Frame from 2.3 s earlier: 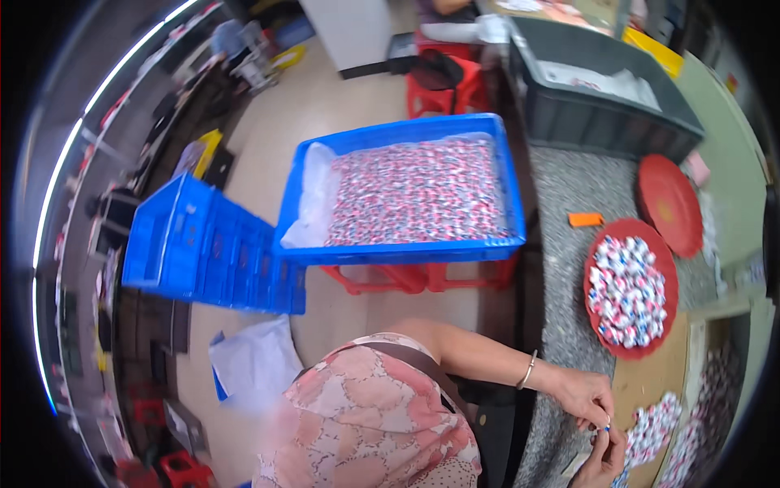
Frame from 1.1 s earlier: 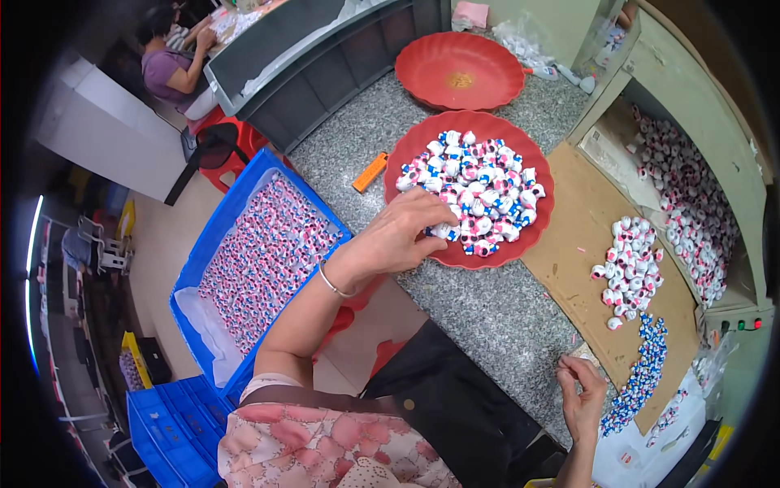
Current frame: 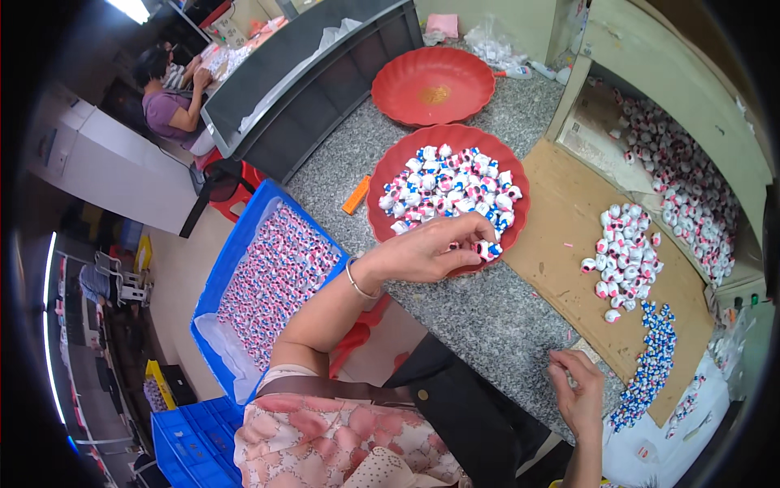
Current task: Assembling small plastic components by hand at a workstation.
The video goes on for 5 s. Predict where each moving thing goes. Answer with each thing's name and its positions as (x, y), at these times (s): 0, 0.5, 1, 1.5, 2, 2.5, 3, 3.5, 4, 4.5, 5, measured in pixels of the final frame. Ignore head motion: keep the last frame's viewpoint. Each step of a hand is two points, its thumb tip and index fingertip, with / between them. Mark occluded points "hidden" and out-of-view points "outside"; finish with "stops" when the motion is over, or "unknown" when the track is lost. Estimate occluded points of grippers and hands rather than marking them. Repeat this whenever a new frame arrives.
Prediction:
white, pink and blue toy figurine: (486, 250) (542, 308) (524, 230) (507, 112) (503, 117) stops
white and pink toy head: hidden hidden hidden hidden hidden hidden (604, 313) (566, 345) (555, 347) (548, 341) (565, 359)
small blue toy body: hidden hidden hidden hidden hidden hidden hidden (629, 343) (617, 360) (582, 355) (583, 362)
left hand: (472, 263)/(488, 247) (527, 309)/(549, 297) (515, 233)/(525, 218) (506, 119)/(511, 113) (514, 119)/(518, 115) (602, 317)/(611, 310) (596, 325)/(609, 312) (560, 346)/(574, 335) (548, 351)/(563, 337) (543, 355)/(557, 333) (557, 368)/(574, 352)
right hand: (551, 370)/(554, 357) (548, 329)/(553, 312) (573, 352)/(576, 340) (588, 383)/(590, 376) (595, 397)/(598, 391) (646, 320)/(653, 307) (646, 347)/(650, 339) (629, 349)/(632, 340) (615, 366)/(617, 359) (587, 367)/(586, 359) (584, 369)/(584, 359)

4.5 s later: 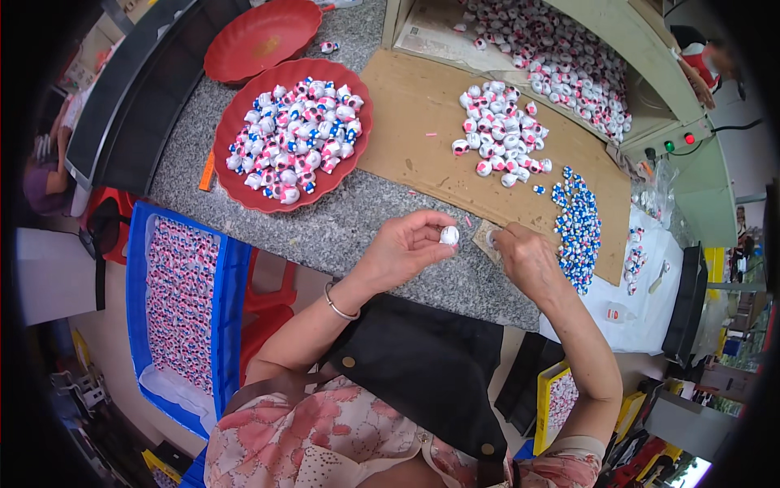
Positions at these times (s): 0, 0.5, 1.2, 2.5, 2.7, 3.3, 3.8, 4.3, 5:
white and pink toy head: (448, 235) (476, 247) (453, 252) hidden hidden hidden hidden hidden hidden
small blue toy body: (495, 240) (498, 245) (468, 255) hidden hidden hidden hidden hidden hidden
white and pink toy head: hidden hidden hidden (444, 255) (443, 247) (444, 233) (470, 242) (481, 261) hidden
small blue toy body: hidden hidden hidden (546, 227) (528, 242) (494, 233) (499, 238) (491, 264) hidden
left hand: (449, 252)/(455, 224) (473, 260)/(482, 238) (447, 254)/(459, 244) (437, 263)/(454, 246) (439, 259)/(451, 234) (444, 249)/(450, 221) (467, 254)/(475, 232) (477, 260)/(492, 253) (346, 189)/(343, 144)
right hand: (507, 249)/(501, 243) (502, 250)/(498, 241) (499, 272)/(496, 257) (550, 231)/(551, 224) (530, 245)/(531, 238) (507, 248)/(504, 245) (502, 244)/(500, 238) (494, 268)/(492, 259) (559, 252)/(560, 245)

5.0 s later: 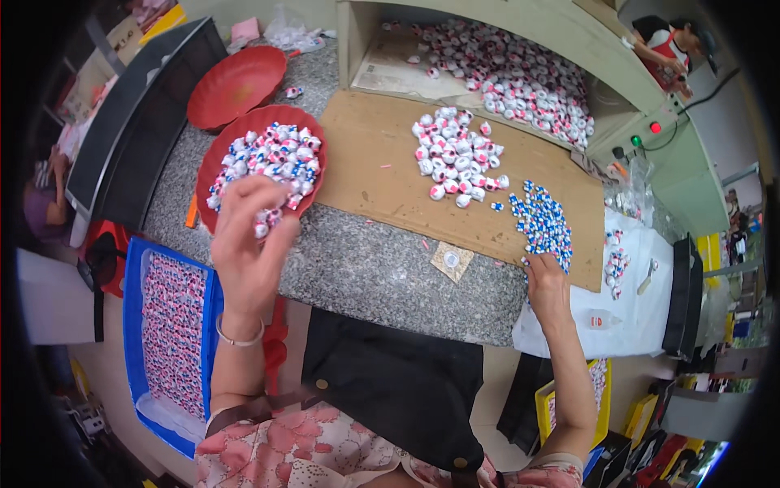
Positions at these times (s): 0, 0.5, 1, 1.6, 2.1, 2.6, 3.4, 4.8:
white and pink toy head: hidden hidden hidden (446, 182) (390, 254) (429, 261) (412, 264) hidden
small blue toy body: hidden hidden hidden (494, 251) (458, 257) (460, 258) (427, 265) hidden
left hand: (293, 220)/(284, 182) outside unknown
right hand: (530, 266)/(530, 259) (528, 264)/(529, 258) (528, 257)/(528, 249) (499, 257)/(498, 249) (468, 264)/(464, 260) (463, 265)/(461, 258) (489, 304)/(491, 294) (476, 276)/(474, 267)

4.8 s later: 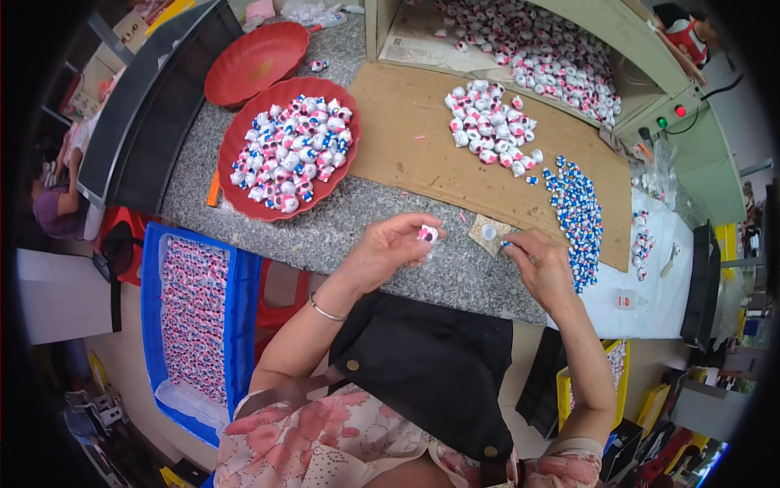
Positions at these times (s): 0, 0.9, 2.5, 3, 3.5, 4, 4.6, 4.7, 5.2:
white and pink toy head: (428, 234) (465, 241) hidden hidden hidden hidden hidden hidden hidden
white and pink toy head: hidden hidden (504, 150) (432, 222) (434, 227) (465, 233) (483, 264) (483, 266) hidden
small blue toy body: hidden hidden (539, 264) (529, 256) (489, 228) (497, 230) (491, 263) (492, 267) hidden
left hand: (428, 246)/(438, 225) (465, 253)/(470, 231) (489, 169)/(495, 162) (431, 229)/(437, 213) (432, 240)/(439, 214) (464, 247)/(467, 223) (479, 263)/(493, 258) (480, 267)/(494, 259) (315, 161)/(307, 129)
right hand: (512, 251)/(510, 241) (496, 245)/(493, 236) (542, 269)/(540, 256) (530, 263)/(528, 253) (503, 239)/(498, 235) (502, 237)/(499, 228) (491, 266)/(488, 257) (493, 272)/(490, 261) (570, 293)/(568, 282)

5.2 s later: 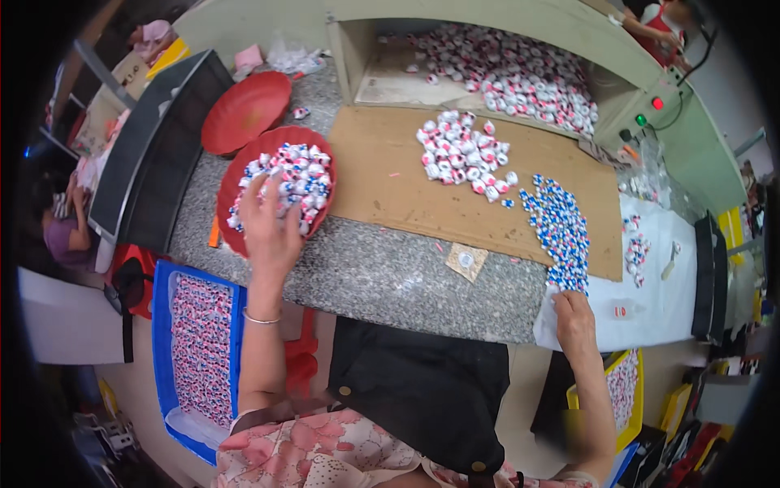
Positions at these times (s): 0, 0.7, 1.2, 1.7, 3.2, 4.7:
white and pink toy head: hidden (436, 153) (397, 221) (411, 256) hidden hidden
small blue toy body: hidden (522, 283) (483, 265) (470, 257) hidden hidden
small blue toy body: hidden hidden hidden hidden (552, 270) (471, 256)
left hand: (299, 204)/(288, 177) (435, 179)/(442, 166) (398, 226)/(403, 213) (412, 272)/(413, 246) (311, 203)/(304, 181) (419, 285)/(422, 260)
right hand: (562, 310)/(558, 299) (522, 289)/(520, 277) (489, 268)/(489, 261) (483, 263)/(480, 260) (554, 288)/(550, 280) (487, 266)/(482, 262)

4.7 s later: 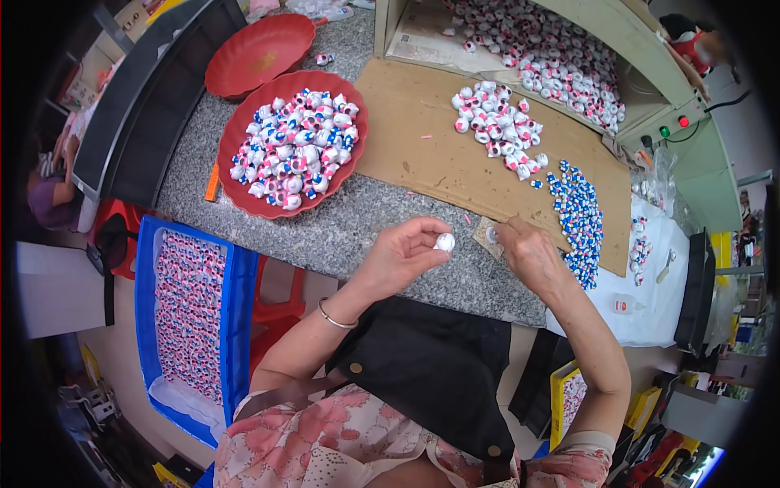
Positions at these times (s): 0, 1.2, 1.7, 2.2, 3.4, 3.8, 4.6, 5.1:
small plastic glue bottle: (625, 304) (625, 304) (623, 300) (544, 263) (521, 247) (581, 268) (623, 298) (623, 298)
white and pink toy head: (445, 243) (481, 265) hidden hidden hidden hidden hidden hidden
small blue toy body: (495, 232) (493, 269) hidden hidden hidden hidden hidden hidden
left hand: (445, 257)/(451, 231) (475, 269)/(487, 259) (286, 174)/(284, 149) (405, 234)/(411, 209) (409, 240)/(412, 214) (402, 238)/(406, 216) (591, 205)/(591, 192) (530, 129)/(527, 120)
right hand: (509, 244)/(504, 240) (536, 305)/(543, 297) (622, 298)/(633, 292) (536, 273)/(541, 254) (520, 262)/(526, 231) (568, 273)/(580, 258) (572, 255)/(593, 245) (563, 187)/(568, 167)

